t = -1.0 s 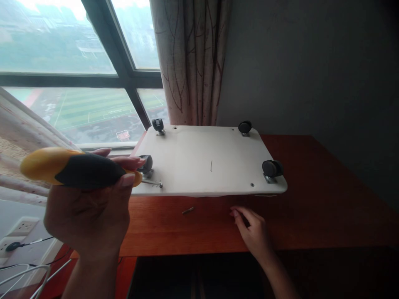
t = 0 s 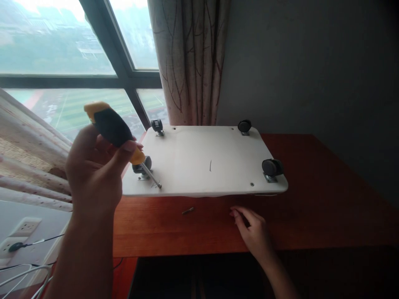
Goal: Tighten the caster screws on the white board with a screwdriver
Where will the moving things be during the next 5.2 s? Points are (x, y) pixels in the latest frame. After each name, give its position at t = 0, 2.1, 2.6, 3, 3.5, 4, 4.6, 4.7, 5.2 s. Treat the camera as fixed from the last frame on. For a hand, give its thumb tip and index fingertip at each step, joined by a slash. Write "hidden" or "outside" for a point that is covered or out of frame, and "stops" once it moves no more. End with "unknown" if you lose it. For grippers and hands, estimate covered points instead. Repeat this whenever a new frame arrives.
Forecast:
yellow and black screwdriver: (120, 135) (116, 143) (115, 146) (114, 148) (121, 145) (124, 146) (123, 142) stops
left hand: (136, 146)/(117, 126) (86, 130)/(115, 121) (57, 124)/(111, 125) (36, 116)/(112, 129) (86, 134)/(113, 120) (94, 141)/(114, 117) (113, 144)/(111, 127) (98, 137)/(119, 125) (127, 149)/(112, 129)

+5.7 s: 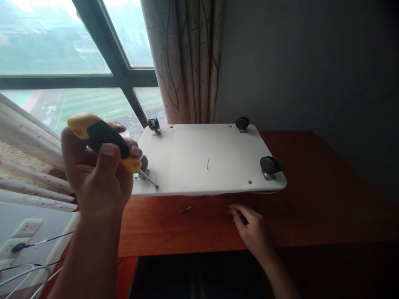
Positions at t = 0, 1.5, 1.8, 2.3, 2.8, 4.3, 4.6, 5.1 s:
yellow and black screwdriver: (113, 142) (117, 144) (118, 145) (117, 144) (113, 146) (116, 144) (121, 146) (116, 146)
left hand: (106, 147)/(100, 125) (95, 144)/(109, 129) (69, 133)/(122, 125) (92, 132)/(106, 126) (62, 131)/(105, 130) (73, 131)/(112, 128) (100, 148)/(109, 132) (67, 138)/(108, 126)
right hand: (235, 212)/(228, 209) (236, 212)/(228, 209) (235, 211)/(228, 209) (233, 210)/(241, 185) (232, 207)/(237, 184) stops

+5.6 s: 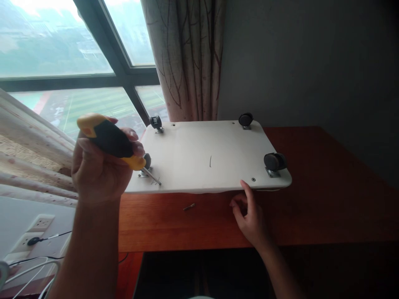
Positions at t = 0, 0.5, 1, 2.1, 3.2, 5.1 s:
yellow and black screwdriver: (118, 142) (124, 140) (116, 141) (113, 98) (144, 77) (156, 82)
metal screw: (190, 207) (190, 207) (187, 212) (172, 124) stops
left hand: (74, 136)/(112, 123) (88, 136)/(119, 121) (118, 150)/(119, 131) (124, 103)/(116, 92) (153, 77)/(137, 71) (164, 84)/(148, 64)
right hand: (235, 204)/(240, 182) (221, 216)/(211, 201) (196, 211)/(192, 214) (173, 120)/(171, 121) (198, 193)/(189, 180) (222, 208)/(222, 188)

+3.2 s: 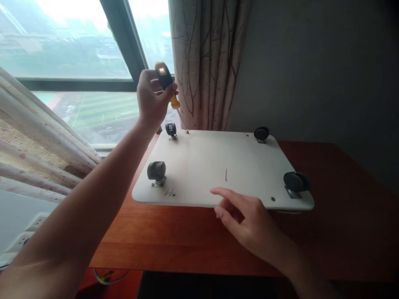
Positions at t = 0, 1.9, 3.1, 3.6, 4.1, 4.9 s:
yellow and black screwdriver: (169, 86) (177, 91) (175, 94) (176, 95) (179, 95) (181, 96)
left hand: (177, 87)/(163, 80) (184, 93)/(172, 74) (179, 88)/(177, 83) (183, 91)/(178, 88) (190, 88)/(178, 86) (191, 96)/(190, 85)
right hand: (218, 210)/(208, 195) (238, 226)/(238, 204) stops

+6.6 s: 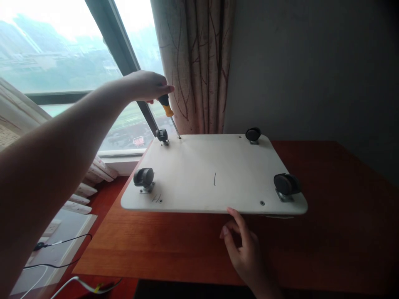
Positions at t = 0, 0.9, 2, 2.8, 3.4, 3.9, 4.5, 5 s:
left hand: (174, 92)/(166, 92) (176, 96)/(173, 89) (169, 96)/(159, 99) (170, 99)/(166, 80) (175, 101)/(174, 88) (175, 101)/(177, 83) (176, 100)/(168, 100) (172, 99)/(161, 100)

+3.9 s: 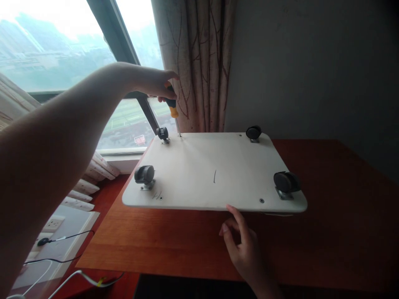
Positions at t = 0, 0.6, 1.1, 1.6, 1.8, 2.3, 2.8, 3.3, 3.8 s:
yellow and black screwdriver: (172, 102) (170, 103) (163, 103) (171, 103) (168, 103) (165, 104) (166, 103) (165, 93) (218, 199)
left hand: (176, 99)/(177, 81) (176, 98)/(168, 98) (172, 97)/(161, 98) (172, 106)/(171, 90) (177, 98)/(164, 98) (169, 98)/(162, 88) (169, 102)/(165, 90) (160, 92)/(157, 69) (210, 212)/(218, 199)
right hand: (226, 229)/(226, 207) (226, 229)/(226, 207) (226, 229)/(225, 206) (226, 229)/(226, 207) (226, 229)/(226, 207) (226, 229)/(225, 207) (226, 229)/(225, 206) (226, 230)/(226, 205) (241, 250)/(230, 214)

